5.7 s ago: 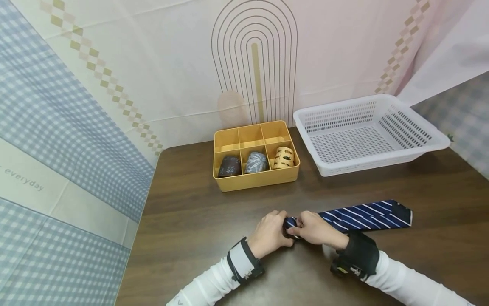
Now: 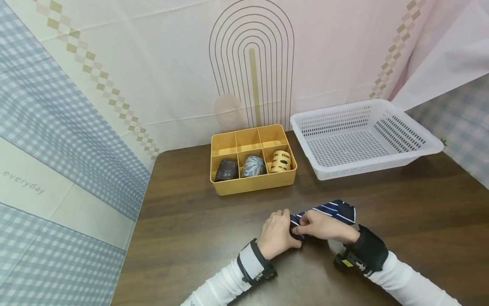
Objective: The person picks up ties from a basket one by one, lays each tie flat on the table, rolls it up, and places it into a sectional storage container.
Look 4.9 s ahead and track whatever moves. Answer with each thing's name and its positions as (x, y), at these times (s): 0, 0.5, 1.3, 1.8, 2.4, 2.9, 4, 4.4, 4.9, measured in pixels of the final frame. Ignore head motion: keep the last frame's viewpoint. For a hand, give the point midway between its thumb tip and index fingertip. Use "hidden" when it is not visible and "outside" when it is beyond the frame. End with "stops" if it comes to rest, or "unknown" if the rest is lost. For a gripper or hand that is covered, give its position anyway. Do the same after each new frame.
navy striped tie: (325, 211) (321, 207) (319, 209) (319, 207) (298, 216) (321, 207) (293, 210) stops
left hand: (297, 231) (297, 231) (293, 229) (294, 226) (296, 227) (298, 224) (294, 216) stops
right hand: (303, 232) (305, 229) (297, 228) (297, 227) (303, 223) (297, 224) (299, 220) (301, 217) (302, 210)

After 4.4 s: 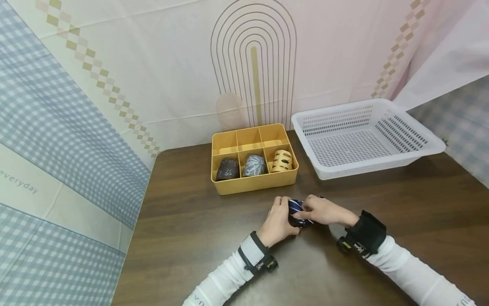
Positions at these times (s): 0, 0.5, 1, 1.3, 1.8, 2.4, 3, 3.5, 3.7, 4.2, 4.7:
navy striped tie: (298, 210) (297, 209) (298, 208) (298, 212) (303, 214) (306, 213) (310, 213) (318, 217) (316, 216) (316, 215) hidden
left hand: (297, 214) (297, 213) (300, 215) (302, 219) (303, 221) (306, 224) (310, 219) (317, 221) (316, 219) (321, 220) unknown
right hand: (302, 217) (303, 210) (303, 218) (302, 221) (306, 219) (309, 218) (313, 218) (322, 219) stops

